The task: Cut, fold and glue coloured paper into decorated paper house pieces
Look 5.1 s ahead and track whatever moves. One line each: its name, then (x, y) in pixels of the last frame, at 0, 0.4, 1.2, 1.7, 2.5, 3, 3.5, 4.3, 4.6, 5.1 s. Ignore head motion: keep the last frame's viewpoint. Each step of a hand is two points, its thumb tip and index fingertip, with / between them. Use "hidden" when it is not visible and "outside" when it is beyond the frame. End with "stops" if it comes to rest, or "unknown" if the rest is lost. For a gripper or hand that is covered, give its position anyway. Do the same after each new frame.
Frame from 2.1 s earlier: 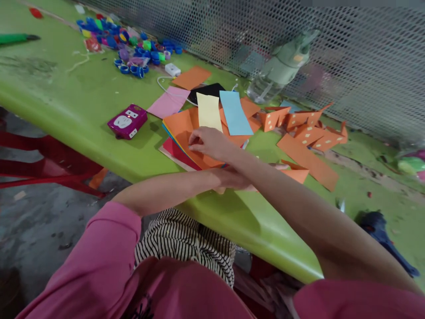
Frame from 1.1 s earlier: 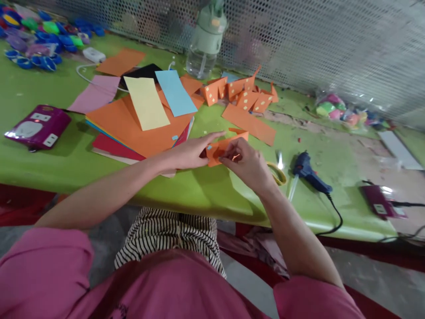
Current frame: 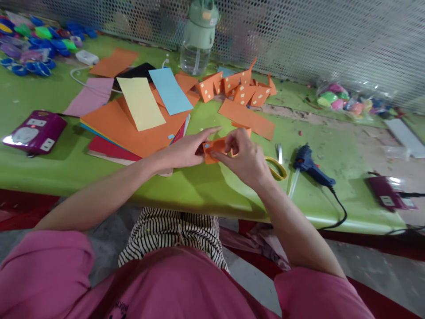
blue hot glue gun: (309, 165) (309, 165) (309, 165) (309, 165) (309, 165) (309, 165) (309, 165) (307, 165) (312, 166) (285, 188)
small blue paper dot: (171, 136) (171, 136) (171, 136) (171, 136) (171, 136) (172, 137) (186, 122) (197, 143) (202, 150) (206, 149)
left hand: (202, 156)/(221, 129) (205, 149)/(214, 123) (170, 135)/(167, 134) (167, 137)/(166, 138) (173, 127)/(175, 127) (173, 127)/(174, 130) (188, 124)/(183, 127) (198, 147)/(199, 146) (203, 154)/(202, 155) (205, 150)/(202, 150)
right hand: (216, 150)/(225, 143) (234, 137)/(234, 130) (239, 138)/(241, 138) (240, 138)/(241, 139) (242, 138)/(242, 140) (242, 137)/(243, 140) (241, 154)/(241, 154) (304, 179)/(312, 168) (302, 172)/(322, 171) (273, 198)/(262, 198)

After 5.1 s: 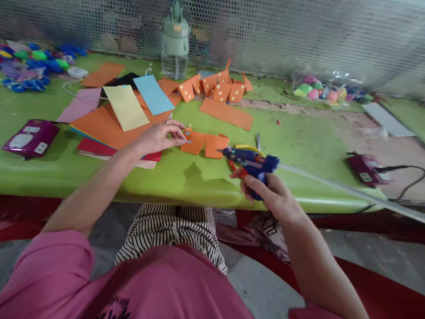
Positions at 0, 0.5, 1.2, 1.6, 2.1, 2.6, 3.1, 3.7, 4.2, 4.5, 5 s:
blue hot glue gun: (252, 165) (222, 164) (223, 162) (223, 162) (223, 162) (223, 161) (233, 160) (267, 141) (267, 145) stops
small blue paper dot: (189, 142) (195, 133) (196, 135) (196, 136) (196, 136) (197, 136) (196, 136) (193, 135) (196, 129) (195, 131) hidden
left hand: (185, 142)/(183, 143) (193, 135)/(194, 135) (193, 136)/(194, 137) (193, 137)/(194, 137) (193, 137)/(194, 137) (193, 137)/(194, 137) (193, 137)/(194, 138) (190, 136)/(191, 137) (194, 129)/(195, 130) (195, 131)/(194, 132) (193, 138)/(195, 130)
right hand: (242, 174)/(237, 179) (212, 173)/(215, 177) (213, 172)/(221, 180) unknown

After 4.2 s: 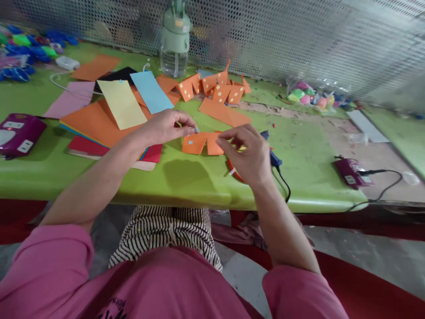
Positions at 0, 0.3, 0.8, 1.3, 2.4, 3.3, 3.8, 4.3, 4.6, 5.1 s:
folded orange paper piece with blue dots: (204, 144) (204, 144) (204, 140) (205, 141) (210, 119) (206, 127) (196, 138) (194, 138) (193, 129) (195, 124)
small blue paper dot: (197, 130) (196, 133) hidden hidden (205, 136) (198, 140) (187, 146) (187, 145) hidden hidden
left hand: (196, 130)/(196, 132) (196, 133)/(195, 133) (193, 139)/(195, 131) (191, 141)/(191, 139) (193, 129)/(192, 131) (187, 130)/(182, 132) (174, 113)/(180, 108) (181, 142)/(169, 129) (189, 145)/(176, 113) (193, 131)/(190, 129)
right hand: (220, 139)/(220, 139) (198, 133)/(200, 136) (203, 151)/(204, 154) (199, 151)/(202, 155) (203, 137)/(204, 140) (197, 140)/(199, 144) (222, 139)/(221, 143) (201, 132)/(199, 124) (199, 124)/(198, 123) (205, 121)/(205, 121)

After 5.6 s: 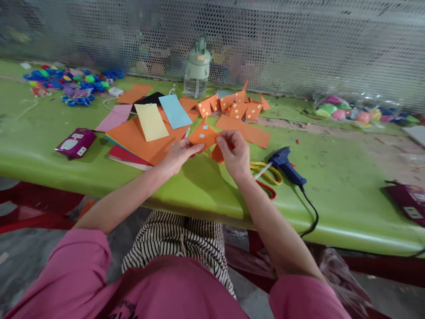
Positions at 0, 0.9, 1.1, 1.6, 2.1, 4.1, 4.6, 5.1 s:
folded orange paper piece with blue dots: (209, 138) (211, 150) (209, 152) (209, 152) (209, 152) (215, 158) stops
blue hot glue gun: (285, 165) (285, 165) (285, 165) (285, 165) (283, 162) (252, 171) stops
left hand: (206, 145)/(203, 146) (173, 145)/(171, 147) (163, 135)/(160, 139) (173, 140)/(169, 145) (190, 131)/(188, 135) (217, 147)/(217, 149) stops
right hand: (218, 138)/(218, 138) (220, 138)/(216, 136) (225, 136)/(219, 137) (188, 169)/(193, 182) (281, 170)/(287, 166) (241, 174)/(242, 187) stops

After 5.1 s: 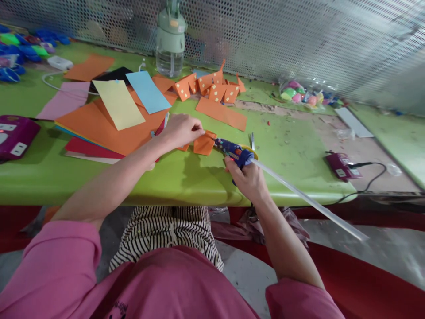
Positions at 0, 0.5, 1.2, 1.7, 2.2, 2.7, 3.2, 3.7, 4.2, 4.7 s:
folded orange paper piece with blue dots: (202, 144) (202, 144) (194, 136) stops
blue hot glue gun: (237, 153) (237, 153) (254, 144) (261, 143) (254, 149) (260, 156) stops
small blue paper dot: (153, 133) (153, 133) (153, 133) (153, 133) (153, 134) (159, 139) (166, 147) (185, 147) (195, 148) (203, 150)
left hand: (202, 131)/(201, 133) (202, 131)/(201, 134) (204, 124)/(202, 131) (144, 127)/(145, 127) (150, 129)/(152, 129) (151, 134)/(146, 133) (166, 146)/(164, 140) (184, 148)/(183, 143) (189, 147)/(191, 144) (197, 147)/(194, 149)
right hand: (226, 156)/(230, 170) (225, 156)/(229, 169) (239, 149)/(250, 153) (247, 147)/(265, 151) (251, 157)/(256, 153) (245, 154)/(244, 142) (166, 150)/(168, 149) (186, 145)/(186, 150) (196, 142)/(198, 154) (205, 145)/(201, 150)

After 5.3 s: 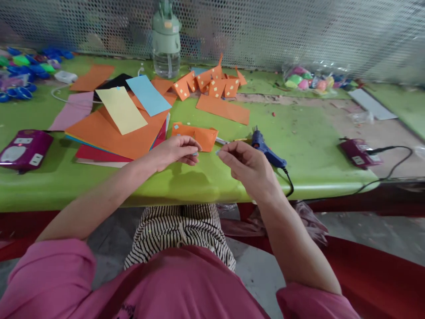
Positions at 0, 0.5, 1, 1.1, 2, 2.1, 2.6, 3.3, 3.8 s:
folded orange paper piece with blue dots: (195, 136) (195, 136) (202, 144) (201, 144) (205, 145) (206, 146) (206, 148) (204, 148) (201, 145)
small blue paper dot: (218, 152) (217, 136) hidden hidden hidden hidden hidden hidden (214, 140)
left hand: (198, 150)/(199, 149) (200, 132)/(204, 137) (207, 132)/(208, 132) (207, 131)/(208, 132) (208, 132)/(209, 133) (208, 132)/(209, 134) (209, 133)/(210, 136) (208, 133)/(208, 136) (219, 125)/(218, 127)
right hand: (216, 155)/(217, 159) (219, 134)/(220, 138) (216, 137)/(217, 139) (215, 137)/(217, 140) (215, 136)/(221, 131) (212, 136)/(217, 129) (212, 135)/(214, 139) (212, 136)/(213, 139) (248, 125)/(242, 149)

